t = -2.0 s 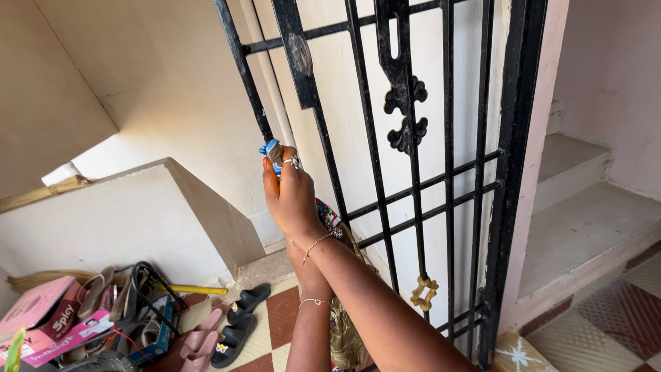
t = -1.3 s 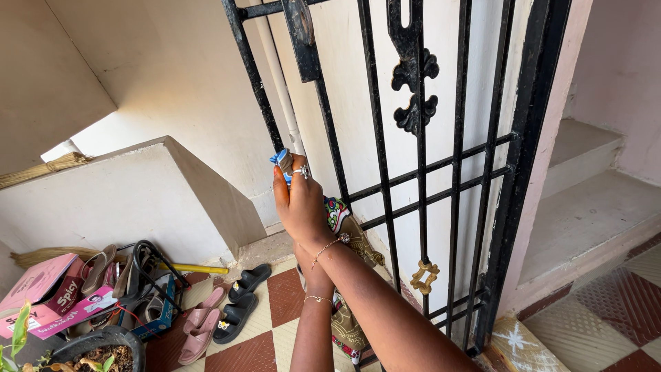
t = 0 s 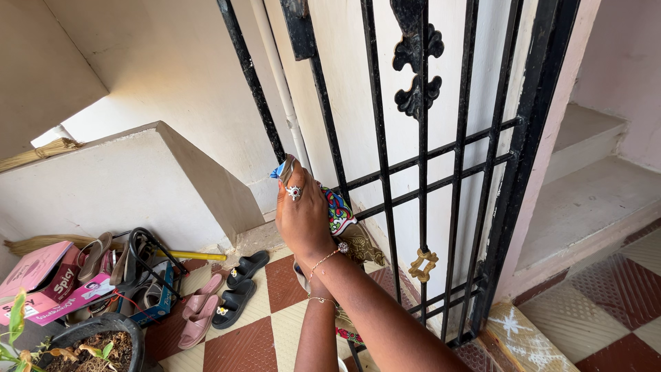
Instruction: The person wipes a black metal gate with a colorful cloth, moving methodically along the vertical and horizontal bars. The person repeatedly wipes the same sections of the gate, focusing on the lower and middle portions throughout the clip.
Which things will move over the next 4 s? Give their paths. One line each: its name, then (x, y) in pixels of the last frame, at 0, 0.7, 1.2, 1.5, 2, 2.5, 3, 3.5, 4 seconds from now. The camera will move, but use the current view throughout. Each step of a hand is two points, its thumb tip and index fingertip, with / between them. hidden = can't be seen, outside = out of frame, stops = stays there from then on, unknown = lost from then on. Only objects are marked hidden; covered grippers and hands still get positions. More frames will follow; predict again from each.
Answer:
colorful patterned cloth: (339, 219) (342, 229) (347, 241) (357, 244) (362, 250) (350, 266) (374, 238) (313, 228) (318, 232)
left hand: (333, 240)/(323, 231) (332, 244)/(322, 234) (335, 253)/(326, 242) (340, 271)/(317, 257) (370, 319)/(332, 299) (375, 325)/(347, 299) (366, 163)/(318, 134) (358, 186)/(338, 177) (366, 221)/(348, 197)
right hand: (282, 182)/(293, 163) (299, 224)/(297, 193) (291, 243)/(304, 216) (296, 226)/(306, 230) (309, 247)/(318, 227) (336, 294)/(350, 261) (314, 68)/(311, 62) (320, 102)/(316, 120) (327, 142)/(324, 155)

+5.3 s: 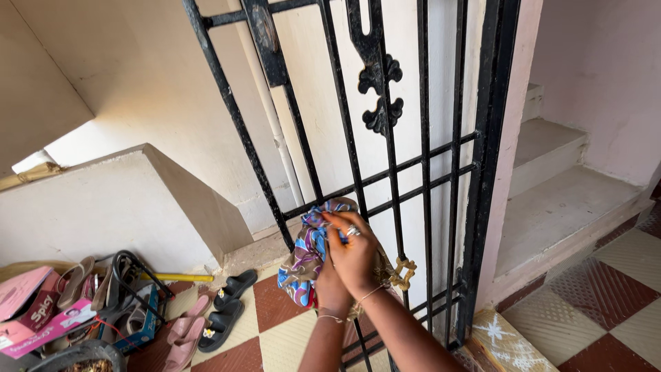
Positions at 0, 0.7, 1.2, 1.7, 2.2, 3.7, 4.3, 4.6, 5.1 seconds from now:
colorful patterned cloth: (308, 253) (332, 266) (293, 193) (298, 209) (307, 238) (326, 249) (322, 263) (328, 321) (340, 316)
left hand: (348, 259)/(339, 244) (266, 246)/(248, 223) (245, 88)/(245, 101) (259, 117)/(250, 119) (274, 162)/(263, 162) (294, 228)/(283, 220) (303, 258)/(290, 251) (295, 322)/(289, 330) (301, 274)/(311, 276)
right hand: (331, 226)/(328, 215) (396, 206)/(397, 200) (290, 98)/(292, 80) (300, 122)/(302, 114) (307, 162)/(313, 152) (300, 149)/(304, 149) (313, 200)/(308, 176) (352, 290)/(353, 269) (355, 299)/(365, 307)

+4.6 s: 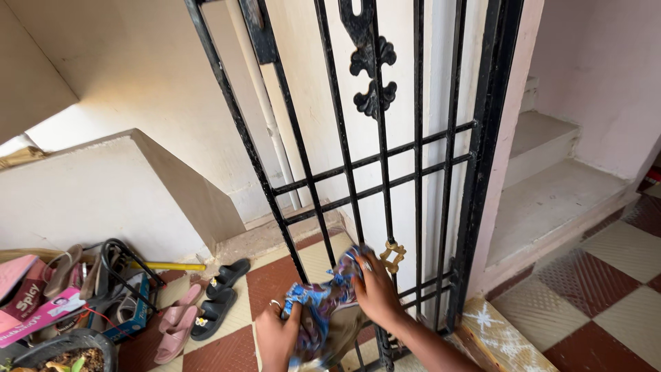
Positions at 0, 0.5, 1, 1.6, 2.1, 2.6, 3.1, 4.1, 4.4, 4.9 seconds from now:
colorful patterned cloth: (328, 305) (341, 299) (361, 313) (372, 272) (321, 178) (322, 163) (328, 169) (342, 209) (342, 214) (342, 221)
left hand: (296, 306)/(289, 314) (302, 258)/(312, 261) (323, 291)/(308, 252) (323, 259)/(317, 248) (280, 88)/(244, 70) (285, 76)/(272, 93) (285, 79)/(287, 89) (310, 148)/(298, 150) (313, 162)/(295, 155) (315, 183)/(302, 172)
right hand: (351, 274)/(353, 254) (356, 282)/(366, 290) (381, 270)/(371, 254) (422, 212)/(419, 200) (302, 69)/(314, 65) (310, 2)/(311, 33) (313, 29)/(317, 43) (332, 111)/(336, 114) (334, 126)/(337, 128) (336, 148)/(342, 131)

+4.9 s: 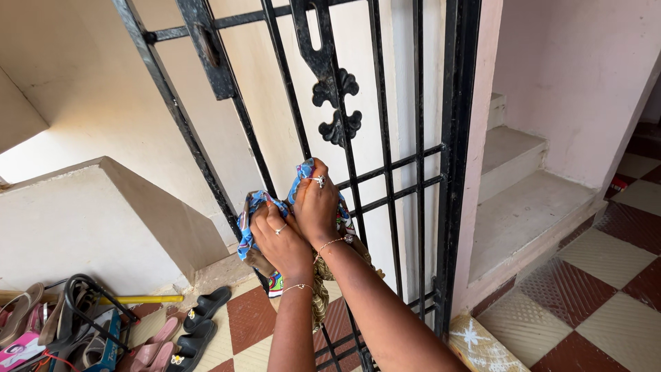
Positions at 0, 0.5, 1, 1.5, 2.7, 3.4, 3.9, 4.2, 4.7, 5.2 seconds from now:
colorful patterned cloth: (315, 253) (315, 254) (320, 261) (318, 257) (315, 257) (320, 264) (324, 270) (323, 274) (326, 277) (330, 279)
left hand: (286, 214)/(272, 204) (290, 222)/(273, 217) (293, 222)/(276, 218) (293, 223)/(276, 219) (298, 252)/(281, 246) (302, 243)/(302, 246) (308, 249)/(308, 255) (309, 260)/(309, 263) (314, 267)/(313, 271) (315, 274)/(314, 276)
right hand: (306, 177)/(312, 160) (310, 186)/(315, 167) (324, 205)/(321, 196) (319, 217)/(319, 210) (329, 239)/(330, 232) (326, 233)/(323, 238) (327, 237)/(327, 246) (329, 250)/(328, 252) (334, 260)/(334, 256) (336, 268)/(341, 258)

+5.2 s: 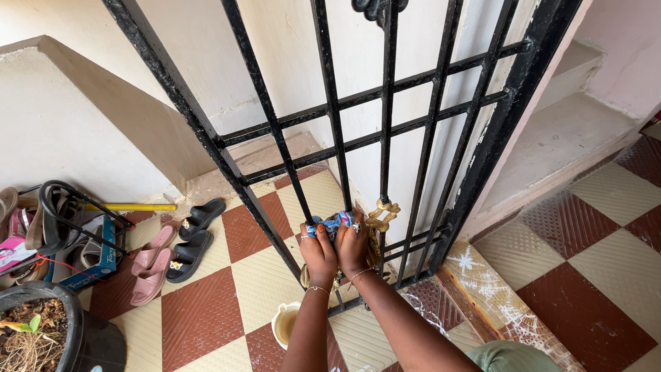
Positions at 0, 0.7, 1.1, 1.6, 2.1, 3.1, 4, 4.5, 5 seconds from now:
colorful patterned cloth: (337, 231) (331, 244) (333, 245) (335, 249) (338, 256) (319, 316) (370, 344) (392, 290) (362, 97)
left hand: (320, 225)/(318, 227) (320, 237)/(317, 240) (322, 239)/(319, 242) (325, 247)/(320, 250) (329, 258)/(322, 258) (350, 346)/(346, 323) (370, 347)/(363, 324) (347, 285)/(341, 278) outside
right hand: (345, 218)/(352, 206) (342, 229)/(345, 224) (342, 232)/(345, 226) (343, 239)/(345, 234) (344, 247)/(345, 244) (349, 341)/(343, 314) (380, 350)/(365, 317) (442, 242)/(446, 222) outside

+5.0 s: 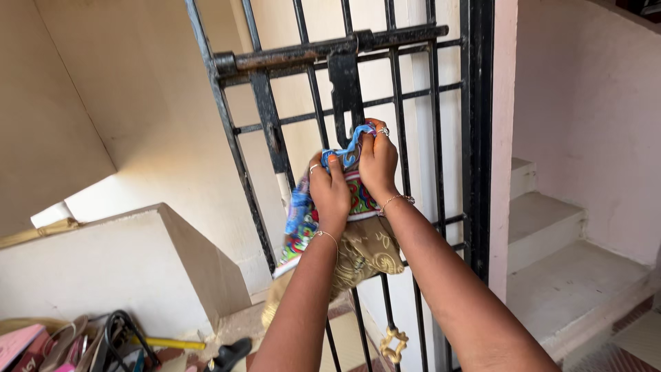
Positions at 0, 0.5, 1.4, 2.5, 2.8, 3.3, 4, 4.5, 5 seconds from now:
colorful patterned cloth: (351, 217) (352, 221) (353, 252) (363, 265) (362, 259) (360, 263) (359, 282) (366, 230) (364, 167)
black sliding bolt with hasp: (343, 67) (343, 67) (343, 67) (343, 67) (341, 55) (337, 61) (273, 65) stops
left hand: (331, 156)/(322, 151) (333, 166)/(333, 174) (341, 199)/(344, 204) (347, 229)/(329, 216) (348, 225)/(331, 215) (351, 227)/(336, 226) (344, 239)/(329, 220) (351, 198)/(334, 157) (349, 126)/(309, 93)
right hand: (368, 131)/(367, 120) (361, 143)/(363, 134) (366, 206)/(372, 181) (376, 204)/(371, 200) (338, 136)/(365, 123) (331, 133)/(359, 122) (302, 191)/(328, 162) (401, 154)/(391, 152) (367, 73)/(372, 61)

